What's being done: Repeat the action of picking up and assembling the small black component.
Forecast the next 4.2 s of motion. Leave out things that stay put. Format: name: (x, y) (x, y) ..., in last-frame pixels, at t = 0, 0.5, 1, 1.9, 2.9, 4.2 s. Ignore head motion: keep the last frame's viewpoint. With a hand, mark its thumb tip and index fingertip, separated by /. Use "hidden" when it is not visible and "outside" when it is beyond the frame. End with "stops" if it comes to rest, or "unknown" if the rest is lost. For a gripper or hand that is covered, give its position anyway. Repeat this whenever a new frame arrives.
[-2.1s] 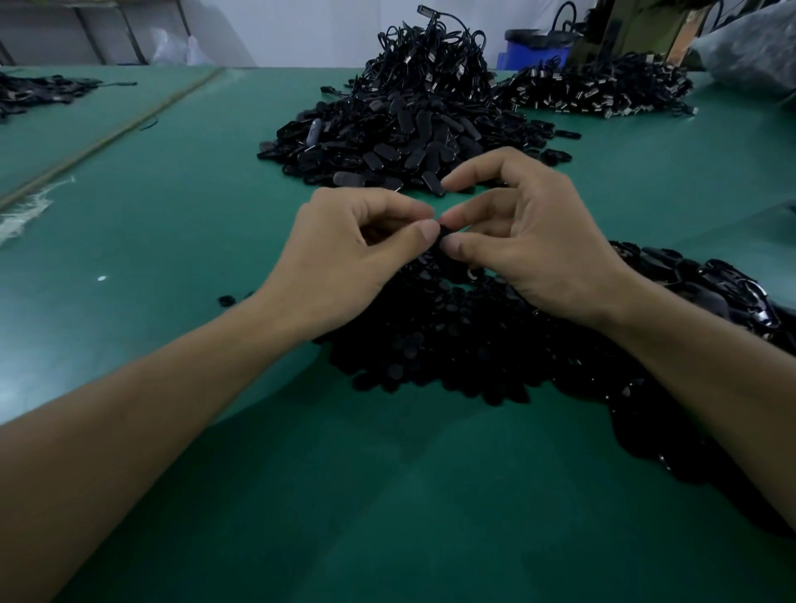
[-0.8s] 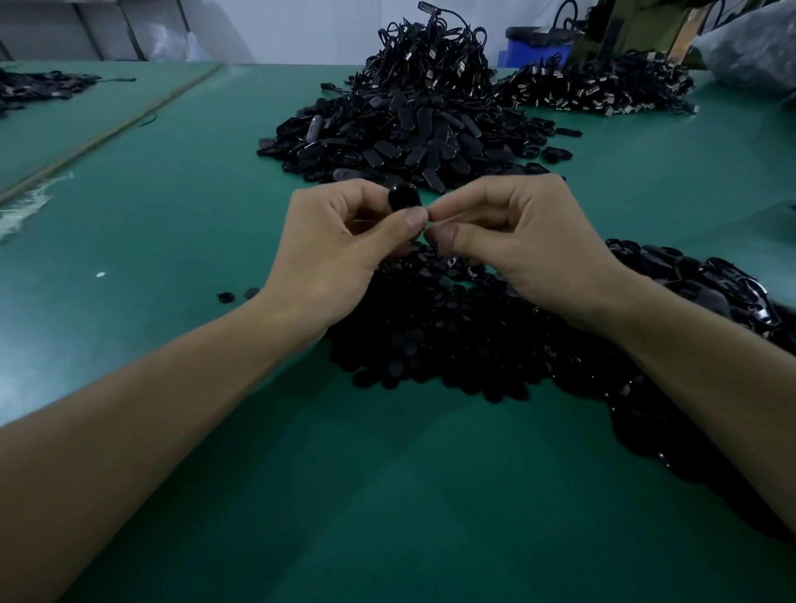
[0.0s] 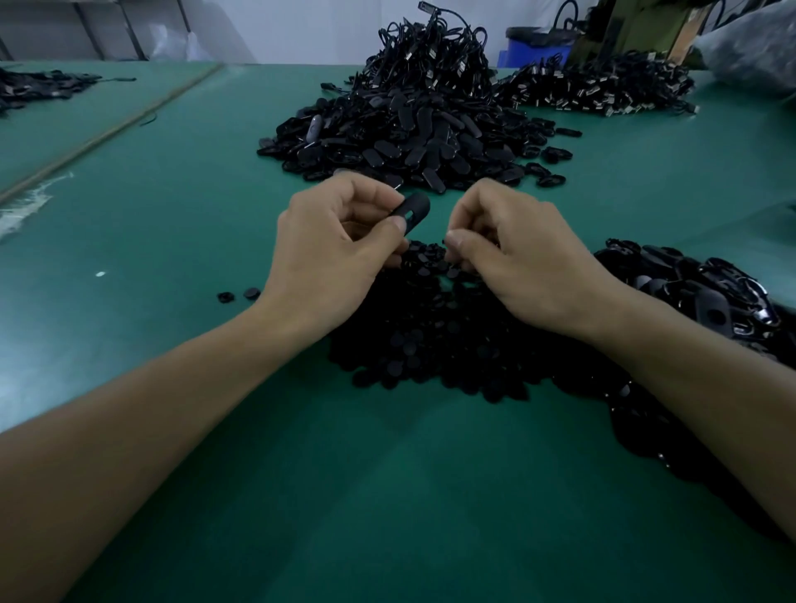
black oval plastic shell: (409, 213) (413, 219) (425, 220) (429, 224) (431, 216) (427, 224)
left hand: (397, 220)/(400, 206) (402, 230)/(413, 204) (421, 234)/(429, 204) (431, 238)/(438, 210) (424, 229)/(432, 202) (422, 232)/(419, 203)
right hand: (449, 232)/(449, 236) (452, 220)/(436, 205) (443, 225)/(435, 218) (441, 222)/(442, 216) (445, 209)/(443, 202) (438, 227)/(434, 215)

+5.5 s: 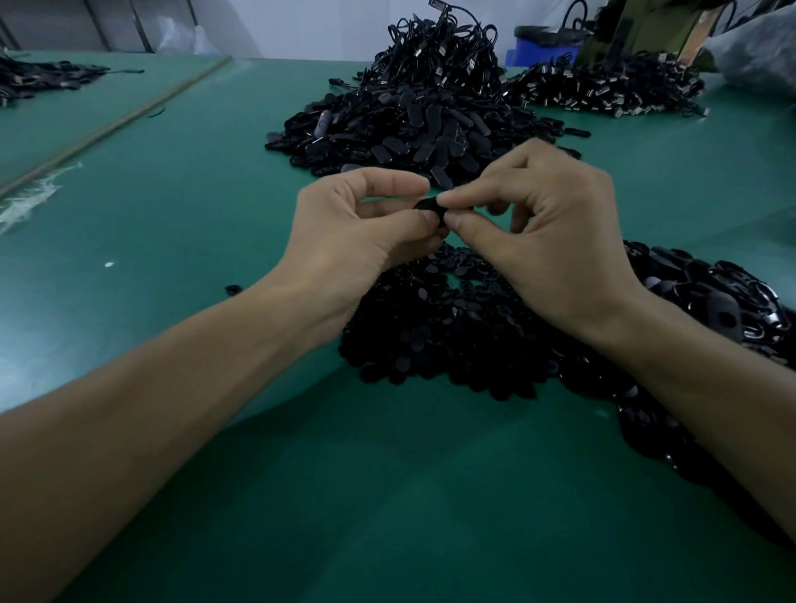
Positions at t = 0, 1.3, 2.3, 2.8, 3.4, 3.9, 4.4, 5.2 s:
black oval plastic shell: (432, 209) (433, 213) (430, 216) (436, 217) (433, 204) (433, 219) (430, 209) (440, 223)
right hand: (453, 209)/(443, 197) (451, 209)/(451, 207) (451, 211)/(441, 208) (459, 215)/(447, 213) (452, 207)/(451, 201) (452, 219)/(440, 212) (443, 216)/(434, 205) (448, 228)/(451, 218)

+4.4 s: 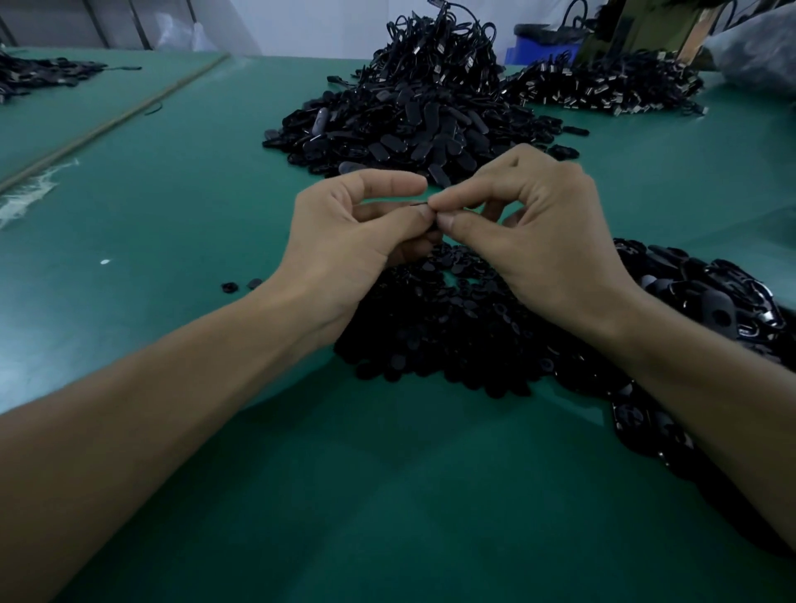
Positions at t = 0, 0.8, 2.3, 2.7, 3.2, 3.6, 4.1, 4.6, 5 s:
black oval plastic shell: (425, 206) (436, 221) (338, 205) (350, 208) (345, 213) hidden hidden hidden hidden
black oval plastic shell: hidden hidden hidden hidden (536, 245) (470, 216) (446, 220) (439, 216) (424, 189)
left hand: (429, 217)/(423, 193) (431, 226)/(425, 197) (348, 201)/(337, 183) (350, 198)/(347, 196) (356, 189)/(352, 180) (442, 217)/(440, 204) (432, 223)/(435, 218) (429, 211)/(422, 179) (429, 205)/(421, 218)
right hand: (439, 214)/(430, 202) (445, 226)/(447, 216) (561, 239)/(571, 247) (542, 240)/(526, 227) (555, 231)/(541, 224) (458, 225)/(454, 197) (457, 209)/(454, 206) (456, 211)/(450, 206) (452, 227)/(445, 219)

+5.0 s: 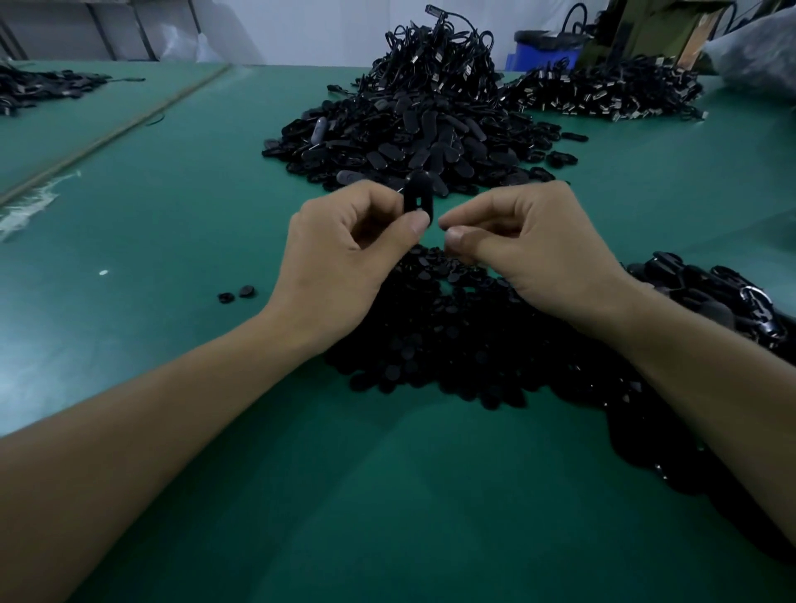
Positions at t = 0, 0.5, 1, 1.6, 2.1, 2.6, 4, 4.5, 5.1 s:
black oval plastic shell: (418, 199) (415, 196) (414, 196) (412, 211) (417, 213) (432, 218) (435, 217) (434, 210) (435, 208)
left hand: (423, 215)/(415, 228) (406, 207)/(421, 190) (401, 207)/(413, 190) (400, 218)/(410, 195) (402, 219)/(414, 193) (429, 235)/(430, 205) (426, 229)/(429, 203) (427, 230)/(429, 201) (422, 225)/(429, 198)
right hand: (447, 236)/(440, 228) (447, 277)/(449, 280) (453, 235)/(451, 229) (452, 230)/(459, 210) (450, 221)/(458, 216) (444, 216)/(446, 207) (455, 194)/(441, 205) (444, 204)/(441, 228) (452, 199)/(445, 225)

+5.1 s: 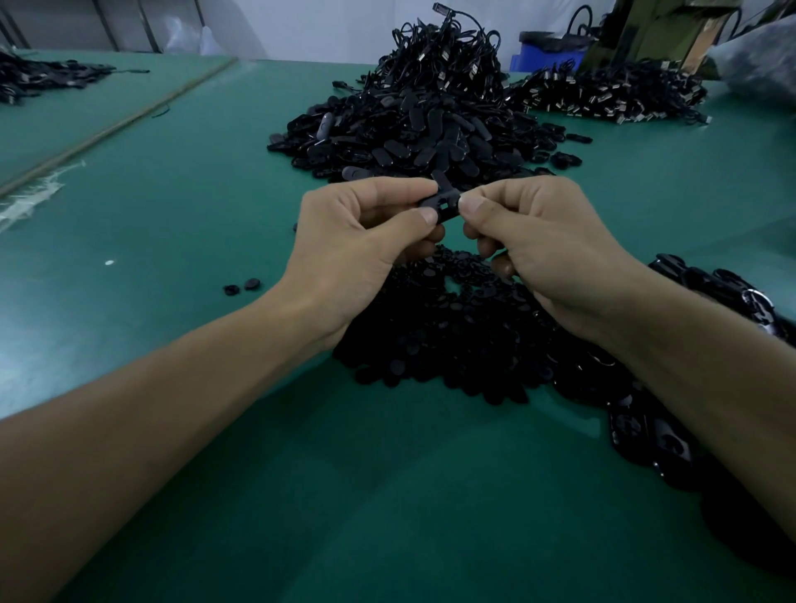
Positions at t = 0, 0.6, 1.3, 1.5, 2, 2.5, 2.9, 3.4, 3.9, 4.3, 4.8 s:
black oval plastic shell: (442, 205) (440, 219) (421, 211) (418, 212) (431, 226) (428, 226) (432, 226) (419, 220) (325, 196) (341, 208) hidden
black oval plastic shell: hidden hidden hidden hidden hidden hidden hidden hidden (535, 250) (522, 248) (505, 237)
left hand: (429, 221)/(436, 194) (432, 231)/(450, 200) (424, 221)/(432, 205) (425, 223)/(431, 207) (432, 236)/(427, 217) (430, 238)/(425, 220) (428, 242)/(426, 227) (407, 225)/(408, 209) (333, 189)/(323, 175) (342, 193)/(340, 200) (379, 177)/(381, 198)
right hand: (459, 196)/(451, 221) (456, 208)/(449, 230) (440, 221)/(429, 216) (439, 219)/(427, 208) (440, 231)/(442, 225) (438, 232)/(440, 227) (442, 233)/(436, 232) (465, 207)/(439, 198) (564, 254)/(551, 250) (528, 246)/(517, 249) (507, 239)/(504, 228)

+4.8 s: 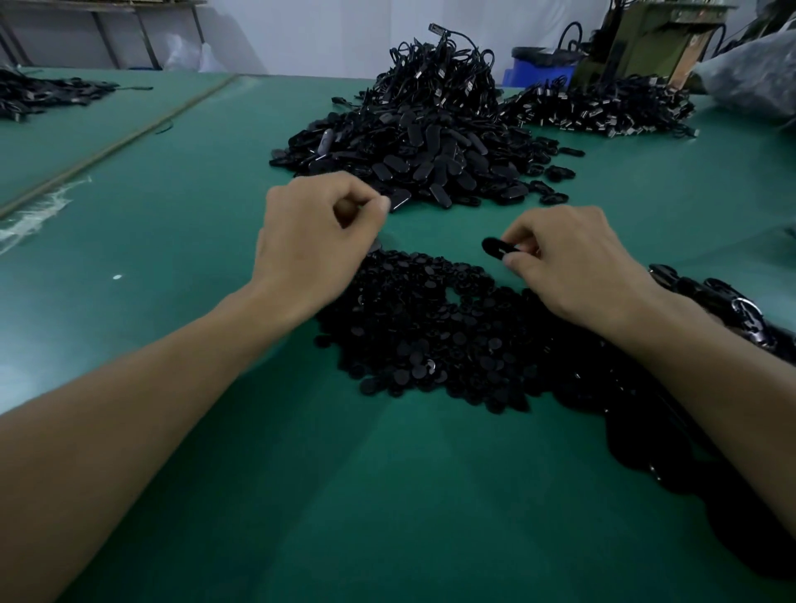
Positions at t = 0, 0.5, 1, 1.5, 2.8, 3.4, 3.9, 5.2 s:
black oval plastic shell: (502, 250) (449, 247) (450, 237) (446, 241) (412, 234) (421, 231) (440, 232) (446, 237)
left hand: (381, 193)/(383, 214) (447, 232)/(438, 233) (440, 246)/(431, 212) (457, 236)/(460, 228) (406, 219)/(397, 217) (410, 232)/(407, 220) (431, 241)/(428, 223) (441, 248)/(446, 222)
right hand: (505, 252)/(501, 241) (464, 245)/(457, 234) (463, 231)/(465, 224) (466, 227)/(455, 202) (452, 248)/(447, 260) (459, 246)/(460, 229) (456, 230)/(474, 217) (460, 232)/(493, 220)

